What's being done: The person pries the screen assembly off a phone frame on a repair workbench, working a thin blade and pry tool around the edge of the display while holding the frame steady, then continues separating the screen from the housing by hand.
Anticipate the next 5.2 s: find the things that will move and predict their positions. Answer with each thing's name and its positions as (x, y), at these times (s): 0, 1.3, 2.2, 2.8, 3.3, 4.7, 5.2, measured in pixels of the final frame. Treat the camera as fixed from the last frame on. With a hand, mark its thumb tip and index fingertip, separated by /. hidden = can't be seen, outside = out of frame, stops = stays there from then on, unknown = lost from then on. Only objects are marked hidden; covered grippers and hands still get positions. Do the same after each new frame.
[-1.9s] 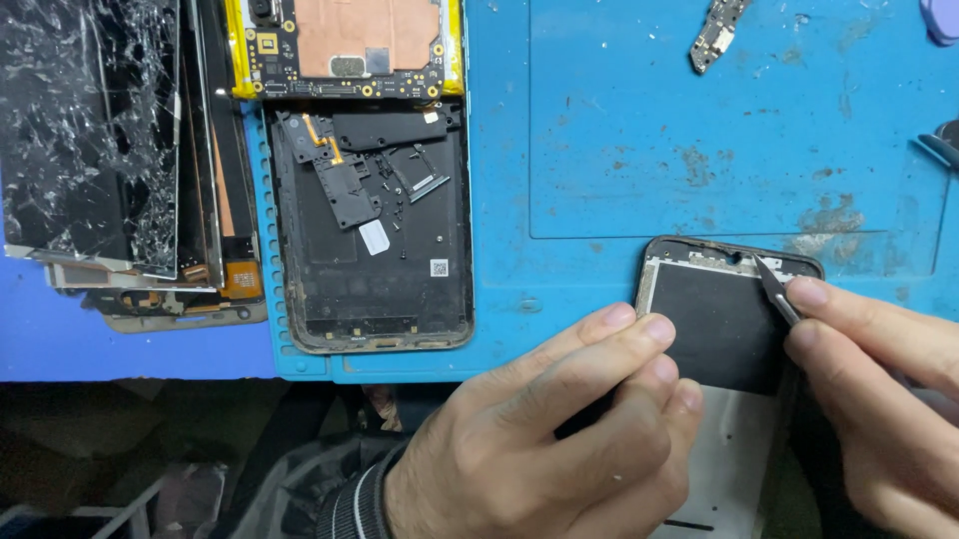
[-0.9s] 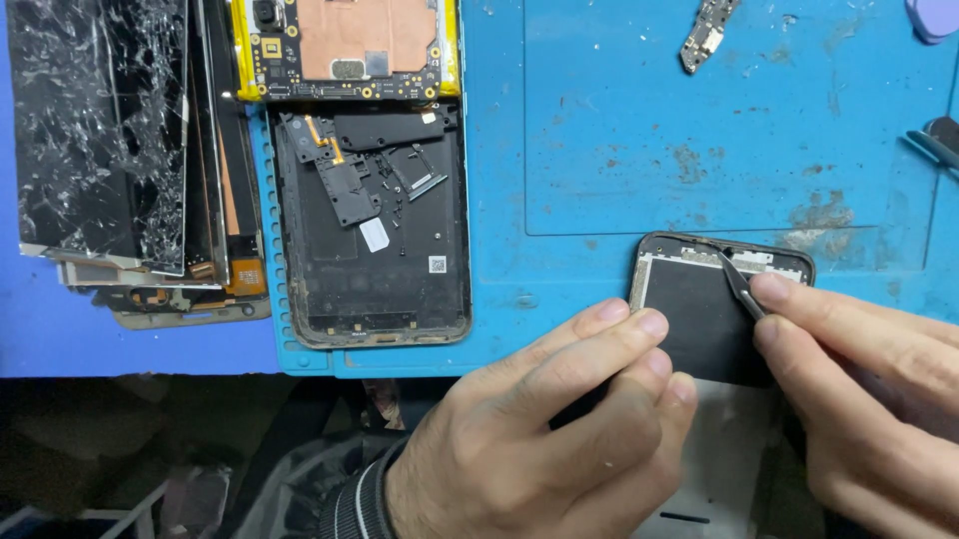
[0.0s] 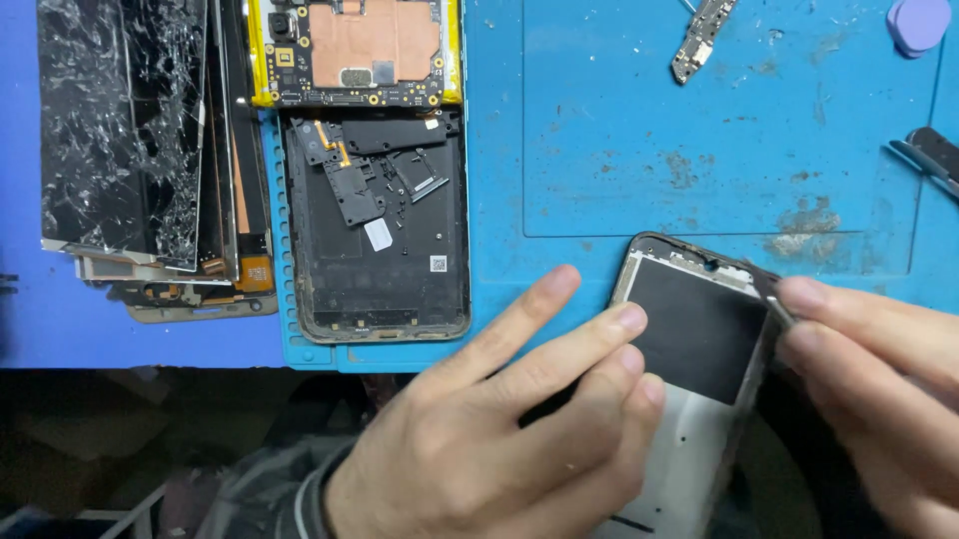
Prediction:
phone frame with black pad and metal plate: (677, 392) (646, 407) (645, 407) (648, 404) (649, 407) (679, 445) (654, 435)
metal scalpel: (784, 314) (742, 306) (718, 298) (734, 298) (727, 296) outside (750, 308)
left hand: (635, 416)/(651, 413) (618, 411)/(608, 395) (609, 421)/(620, 397) (611, 420)/(619, 396) (611, 420)/(618, 401) (652, 412)/(665, 439) (622, 436)/(617, 457)
right hand: (808, 379)/(801, 345) (834, 398)/(762, 333) (802, 360)/(749, 377) (814, 383)/(759, 330) (804, 368)/(751, 326) (930, 375)/(898, 306) (801, 408)/(793, 416)

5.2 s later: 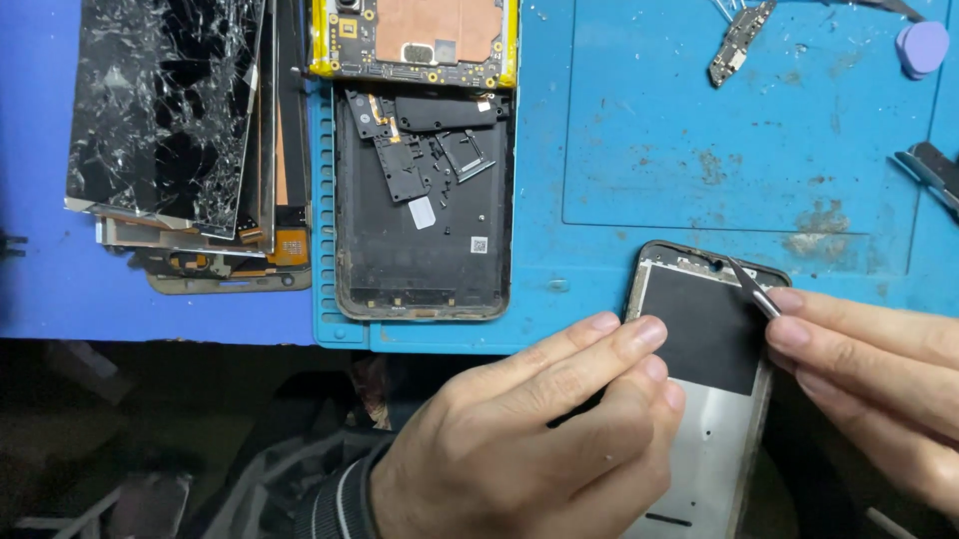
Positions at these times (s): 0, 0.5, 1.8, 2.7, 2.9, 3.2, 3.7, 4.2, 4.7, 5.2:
phone frame with black pad and metal plate: (695, 397) (688, 387) (682, 394) (679, 393) (683, 393) (679, 394) (679, 395) (678, 397) (693, 391) (717, 394)
metal scalpel: (760, 296) (747, 308) (734, 297) (745, 308) (726, 292) (750, 301) (742, 301) (746, 303) (794, 319) (753, 307)
left hand: (662, 400)/(660, 418) (645, 400)/(642, 417) (644, 410)/(645, 401) (647, 412)/(639, 410) (642, 404)/(644, 402) (643, 405)/(645, 403) (643, 401)/(642, 401) (643, 409)/(645, 408) (653, 411)/(668, 402) (688, 400)/(696, 404)
right hand: (805, 390)/(800, 396) (797, 389)/(779, 383) (777, 377)/(820, 440) (785, 385)/(782, 360) (756, 354)/(778, 419) (777, 381)/(799, 417) (773, 372)/(792, 417) (788, 377)/(803, 422) (839, 410)/(836, 359) (779, 382)/(783, 392)

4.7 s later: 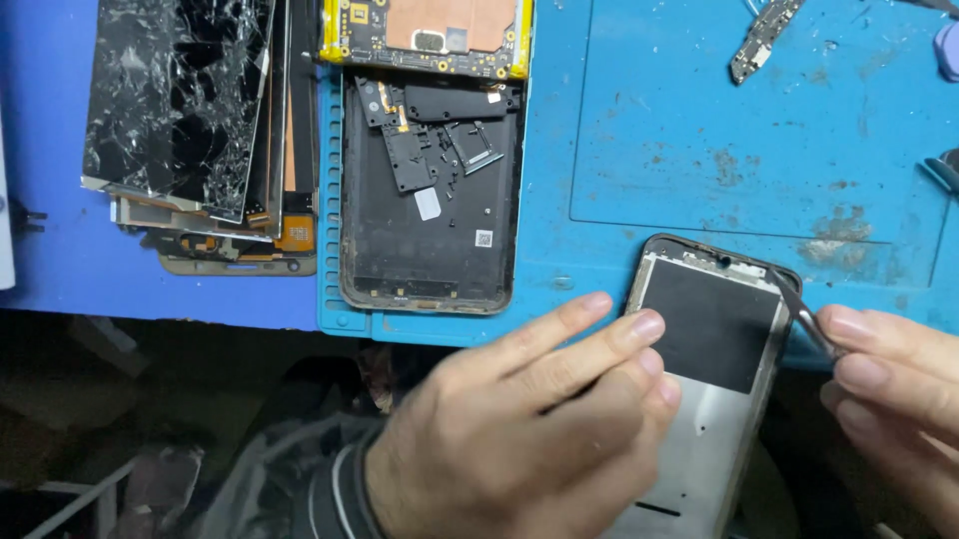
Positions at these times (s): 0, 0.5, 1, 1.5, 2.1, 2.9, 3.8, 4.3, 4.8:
phone frame with black pad and metal plate: (694, 389) (719, 393) (718, 391) (716, 390) (701, 391) (716, 400) stops
metal scalpel: (808, 323) (764, 309) (749, 306) (757, 307) (873, 276) (854, 245) (831, 242) (816, 243) (878, 244)
left hand: (652, 408)/(667, 399) (689, 398)/(696, 402) (680, 390)/(684, 413) (683, 395)/(684, 413) (683, 392)/(663, 429) (694, 402)/(681, 436) (698, 404)/(682, 435) (693, 401)/(676, 437) (696, 412)/(670, 455)
right hand: (850, 418)/(849, 365) (787, 386)/(791, 396) (776, 382)/(787, 422) (784, 383)/(791, 411) (954, 294)/(932, 303) (884, 226)/(843, 245) (924, 194)/(866, 223) (908, 203)/(855, 220) (956, 231)/(877, 239)

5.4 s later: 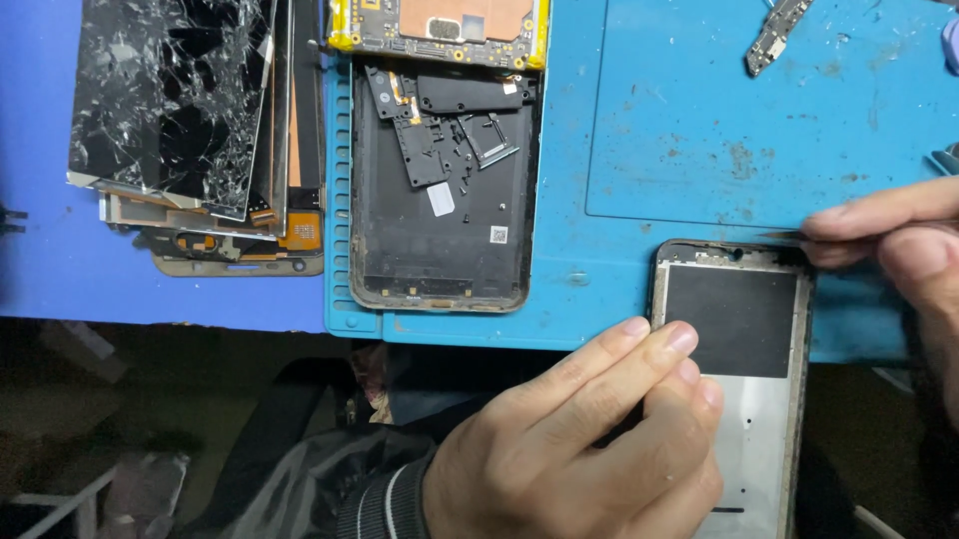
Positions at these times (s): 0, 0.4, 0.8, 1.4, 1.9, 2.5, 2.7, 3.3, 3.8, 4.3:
metal scalpel: (824, 235) (810, 237) (797, 242) (811, 240) (792, 232) (799, 237) (792, 230) (807, 243) (806, 250) (815, 278)
left hand: (703, 395)/(691, 431) (711, 395)/(696, 425) (707, 395)/(701, 424) (705, 397)/(695, 428) (714, 394)/(693, 431) (709, 396)/(689, 428) (706, 397)/(696, 428) (713, 397)/(704, 423) (710, 393)/(706, 417) (711, 385)/(696, 425)
right hand: (916, 220)/(844, 217) (885, 212)/(864, 178) (831, 242)/(788, 235) (894, 213)/(870, 191) (812, 225)/(772, 230) (843, 222)/(856, 187) (862, 201)/(844, 172) (848, 203)/(810, 229) (853, 221)/(808, 229) (883, 297)/(898, 269)

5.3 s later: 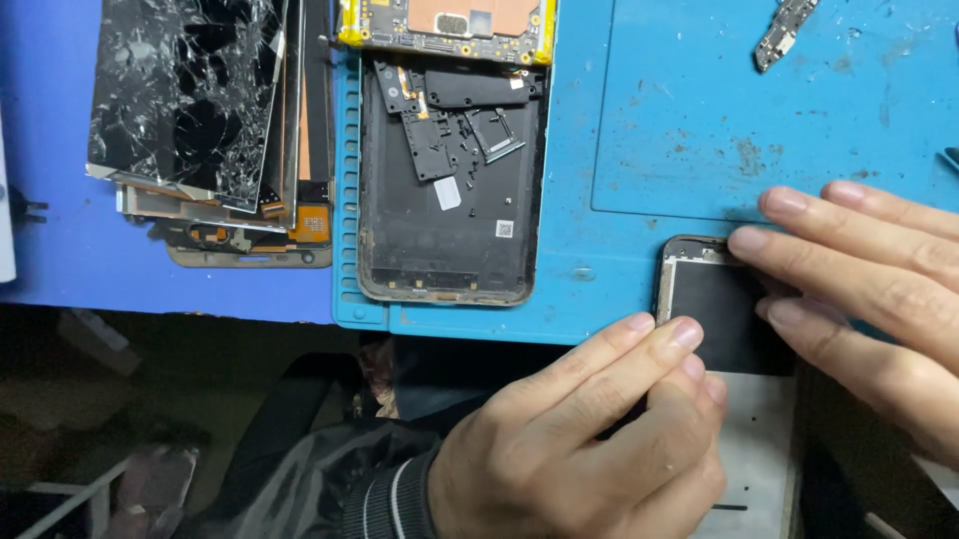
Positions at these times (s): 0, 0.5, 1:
left hand: (710, 383)/(689, 420) (711, 386)/(694, 413) (724, 396)/(685, 442)
right hand: (772, 370)/(764, 336) (776, 316)/(761, 340) (925, 259)/(928, 171)

